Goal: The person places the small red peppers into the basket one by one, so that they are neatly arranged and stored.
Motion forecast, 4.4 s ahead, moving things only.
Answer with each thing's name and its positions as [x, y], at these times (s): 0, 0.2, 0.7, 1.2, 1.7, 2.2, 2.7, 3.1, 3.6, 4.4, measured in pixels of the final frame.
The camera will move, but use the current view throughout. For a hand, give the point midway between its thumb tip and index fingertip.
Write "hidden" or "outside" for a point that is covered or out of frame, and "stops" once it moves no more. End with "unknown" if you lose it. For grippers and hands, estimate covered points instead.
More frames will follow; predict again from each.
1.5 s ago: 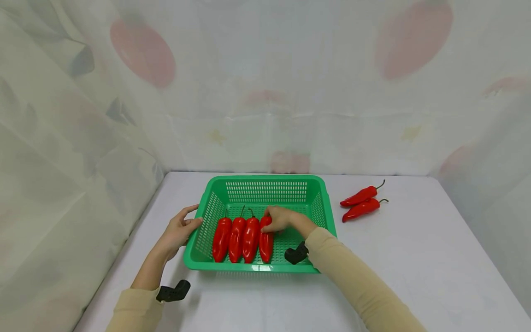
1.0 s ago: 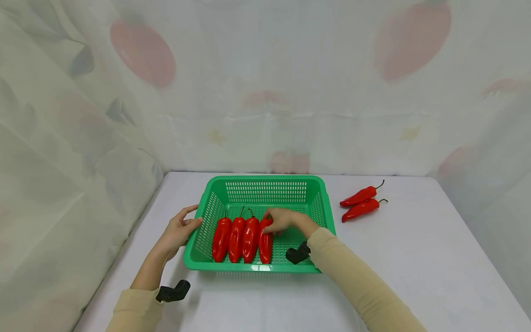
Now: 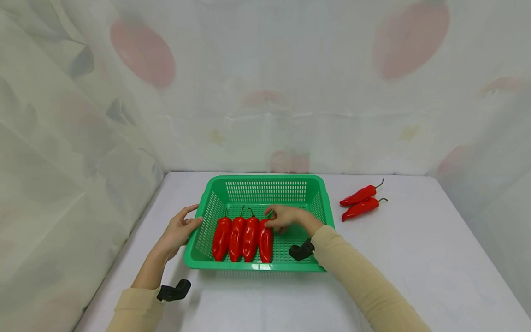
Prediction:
right hand: [259, 221] [261, 218] [263, 209] [268, 197] [288, 192] [315, 186] [341, 186] [360, 190] [370, 195] [367, 201]

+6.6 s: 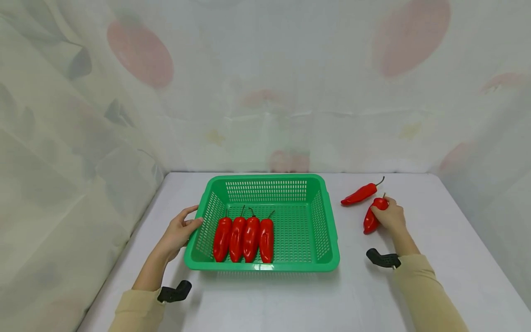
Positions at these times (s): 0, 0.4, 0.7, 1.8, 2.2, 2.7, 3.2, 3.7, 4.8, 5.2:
red pepper: [373, 216] [379, 219] [380, 219] [381, 221] [382, 217] [378, 213] [372, 205] [360, 198] [325, 194] [313, 197]
right hand: [377, 204] [381, 207] [381, 208] [380, 210] [381, 205] [376, 198] [370, 190] [359, 182] [321, 176] [308, 179]

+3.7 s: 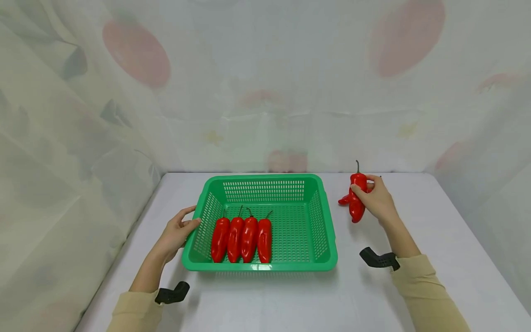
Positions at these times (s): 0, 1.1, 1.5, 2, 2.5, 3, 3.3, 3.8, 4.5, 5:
red pepper: [358, 197] [323, 194] [310, 197] [300, 204] [288, 209] [281, 213] [279, 218] [279, 227] [279, 234] [281, 239]
right hand: [356, 182] [318, 176] [305, 179] [292, 184] [279, 191] [272, 195] [270, 201] [268, 211] [270, 218] [271, 222]

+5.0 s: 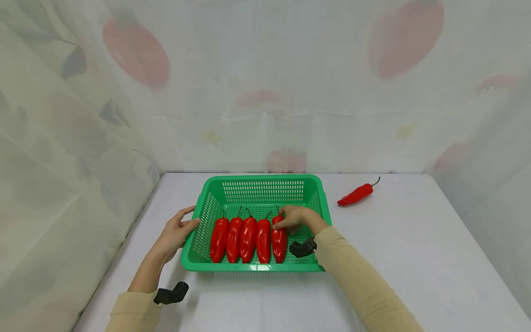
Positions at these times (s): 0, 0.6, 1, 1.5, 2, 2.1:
right hand: [270, 222] [269, 224] [269, 223] [273, 214] [276, 196] [276, 192]

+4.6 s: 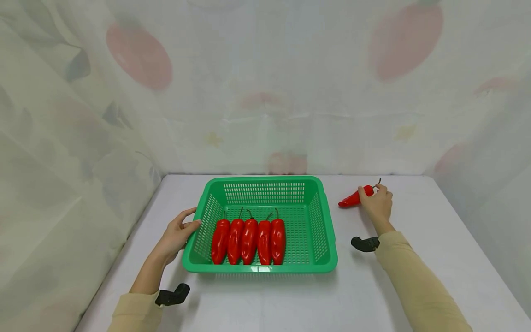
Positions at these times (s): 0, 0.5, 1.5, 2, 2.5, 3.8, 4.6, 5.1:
red pepper: [357, 197] [357, 197] [359, 199] [359, 200] [358, 199] [352, 183] [338, 182] [324, 187]
right hand: [366, 187] [363, 190] [359, 191] [360, 192] [360, 190] [351, 173] [336, 169] [321, 173]

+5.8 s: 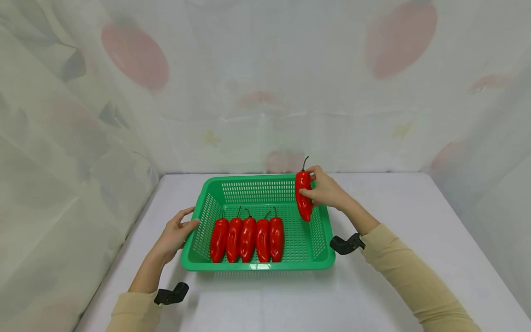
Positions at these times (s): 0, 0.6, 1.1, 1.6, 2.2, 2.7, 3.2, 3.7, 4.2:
red pepper: [304, 196] [294, 204] [291, 212] [290, 220] [291, 231] [292, 236] stops
right hand: [297, 183] [287, 191] [283, 200] [282, 208] [283, 219] [284, 227] [285, 232] [285, 231] [284, 216]

